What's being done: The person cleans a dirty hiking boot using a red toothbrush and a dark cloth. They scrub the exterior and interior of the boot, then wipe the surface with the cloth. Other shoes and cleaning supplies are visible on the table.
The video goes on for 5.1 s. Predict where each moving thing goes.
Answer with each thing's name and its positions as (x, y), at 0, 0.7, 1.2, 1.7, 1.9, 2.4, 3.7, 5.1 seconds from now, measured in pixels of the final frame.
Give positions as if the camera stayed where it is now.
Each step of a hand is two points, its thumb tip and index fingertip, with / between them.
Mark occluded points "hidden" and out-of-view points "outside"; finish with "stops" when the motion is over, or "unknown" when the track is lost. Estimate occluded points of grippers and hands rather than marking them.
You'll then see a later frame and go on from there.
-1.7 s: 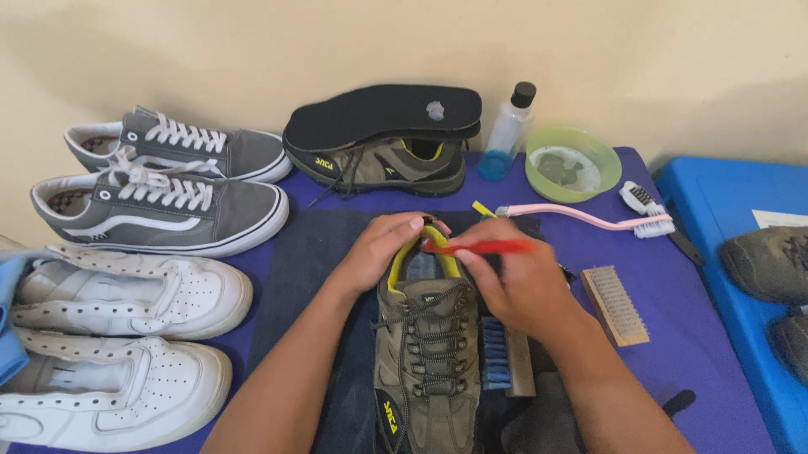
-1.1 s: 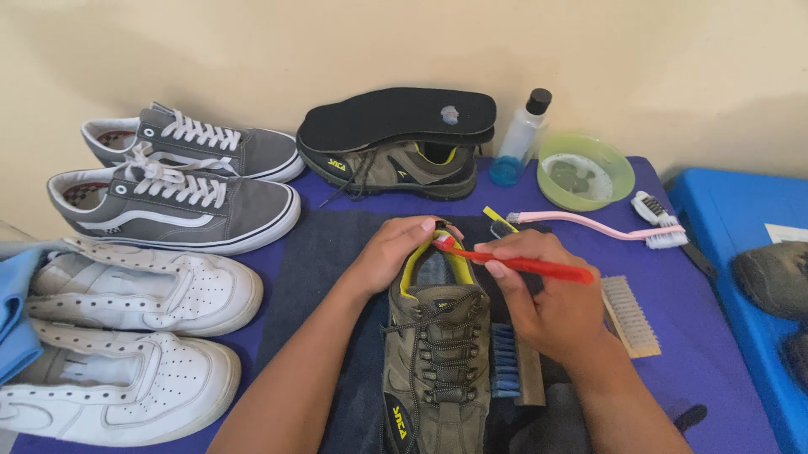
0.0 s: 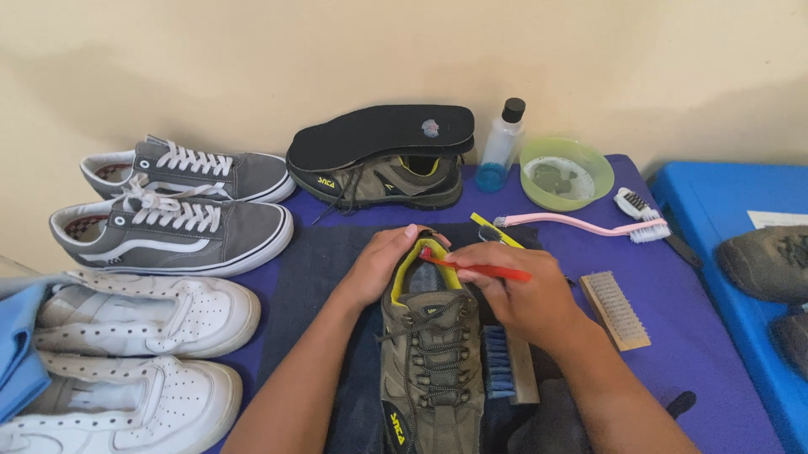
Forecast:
red toothbrush: (476, 267) (497, 247) (480, 254) (491, 261) (484, 258) (486, 256) (468, 259) (483, 268)
left hand: (418, 228)/(450, 242) (433, 264)/(450, 243) (410, 269)/(449, 227) stops
right hand: (462, 267)/(459, 262) (482, 245)/(486, 240) (466, 255)/(467, 248) (474, 260)/(471, 253) (471, 260)/(468, 253) (479, 252)/(476, 247) (462, 260)/(459, 255) (466, 266)/(463, 265)

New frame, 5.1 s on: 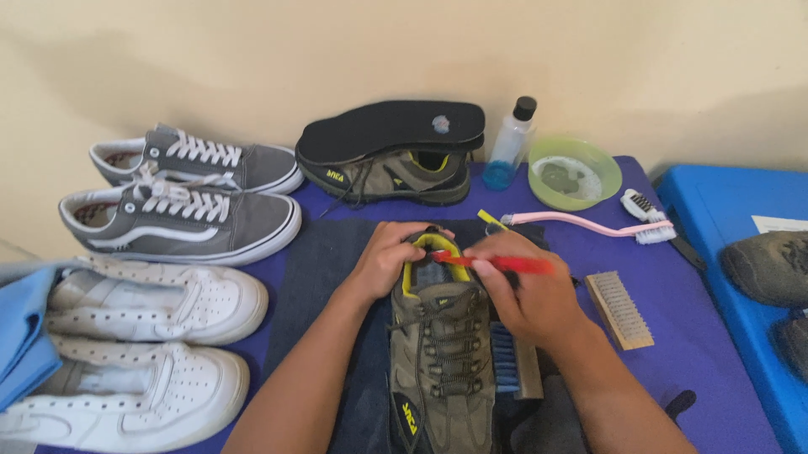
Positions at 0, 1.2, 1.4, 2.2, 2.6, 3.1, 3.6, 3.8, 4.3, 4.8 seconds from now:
red toothbrush: (492, 262) (616, 197) (626, 191) (606, 195) (520, 251) (502, 265) (512, 269) (498, 271) stops
left hand: (420, 258)/(455, 235) (436, 241)/(443, 247) (437, 241)/(449, 243) (442, 233)/(438, 250) stops
right hand: (476, 260)/(473, 259) (627, 194)/(628, 194) (647, 190)/(638, 192) (644, 192)/(629, 193) (503, 255)/(518, 239) (494, 263)/(486, 264) (491, 271)/(487, 266) (480, 273)/(478, 270) (485, 269)/(482, 266) (478, 273)/(475, 272)

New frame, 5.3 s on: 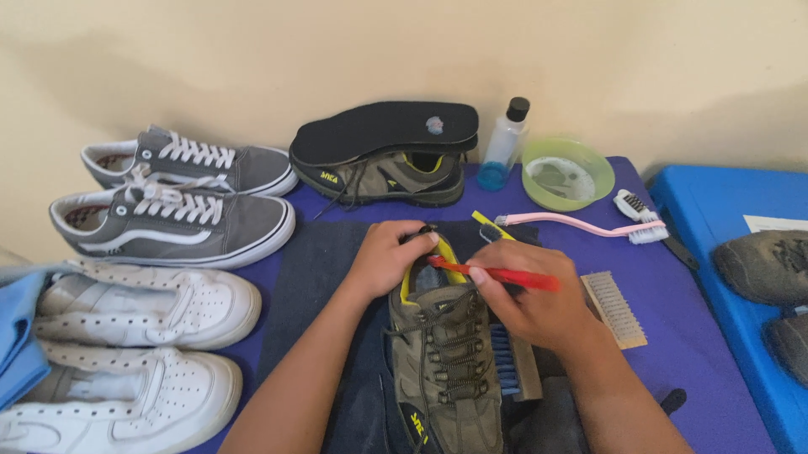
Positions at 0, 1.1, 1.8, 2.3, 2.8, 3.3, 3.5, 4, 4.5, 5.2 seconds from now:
red toothbrush: (492, 274) (497, 263) (508, 264) (498, 263) (512, 267) (504, 261) (514, 263) (520, 250) (543, 211) (528, 223)
left hand: (436, 237)/(434, 248) (436, 238)/(432, 249) (434, 238)/(432, 249) (435, 237)/(434, 248) (435, 237)/(433, 250) (435, 235)/(430, 249) (436, 236)/(432, 249) (433, 238)/(432, 249) (439, 244)/(450, 238) (439, 243)/(448, 239)
right hand: (477, 271)/(475, 270) (480, 266)/(477, 264) (484, 261)/(481, 259) (475, 266)/(473, 265) (495, 263)/(494, 264) (482, 264)/(485, 265) (489, 258)/(488, 259) (500, 243)/(498, 252) (596, 188)/(566, 187) (492, 234)/(494, 229)

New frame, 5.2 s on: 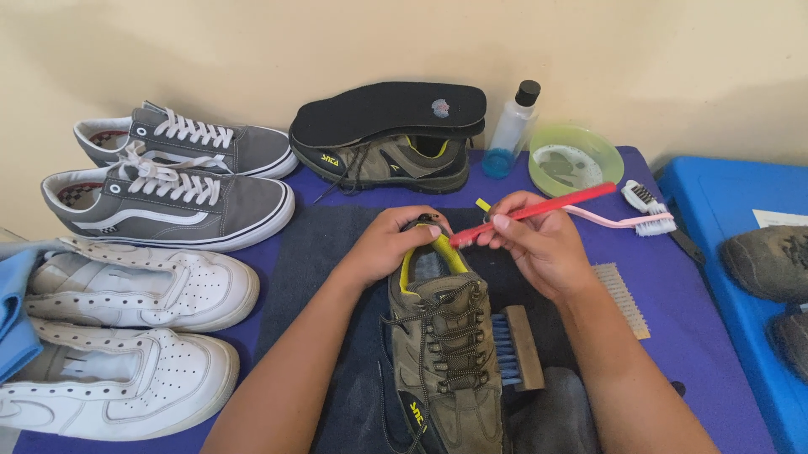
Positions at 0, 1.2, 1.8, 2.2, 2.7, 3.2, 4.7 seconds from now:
red toothbrush: (533, 211) (529, 190) (548, 183) (521, 196) (535, 188) (505, 206) (492, 233)
right hand: (495, 222)/(498, 217) (496, 210)/(511, 193) (511, 204)/(520, 191) (491, 218)/(499, 203) (503, 203)/(513, 191) (490, 217)/(493, 208) (454, 246)/(463, 235)

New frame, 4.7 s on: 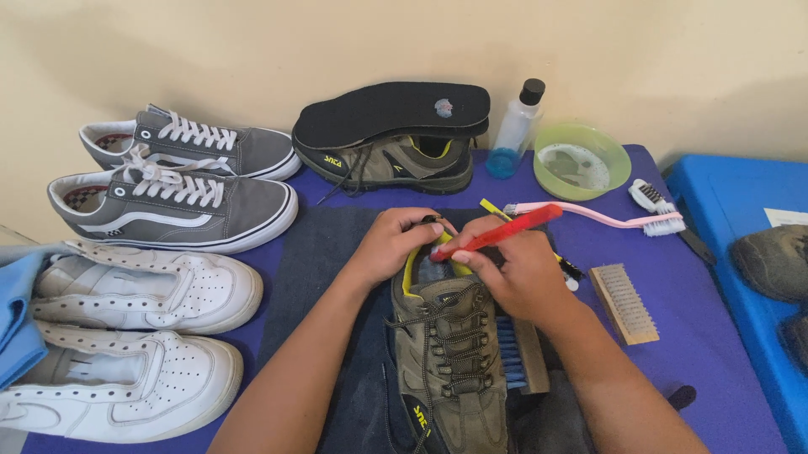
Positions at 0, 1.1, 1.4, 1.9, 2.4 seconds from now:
red toothbrush: (496, 233) (501, 231) (517, 224) (546, 173) (520, 272)
left hand: (445, 227)/(455, 227) (443, 224)/(439, 236) (440, 222)/(436, 236) (441, 223)/(437, 237) (435, 222)/(454, 238)
right hand: (458, 247)/(466, 236) (467, 243)/(473, 237) (476, 237)/(483, 232) (527, 215)/(535, 207) (542, 278)/(548, 257)

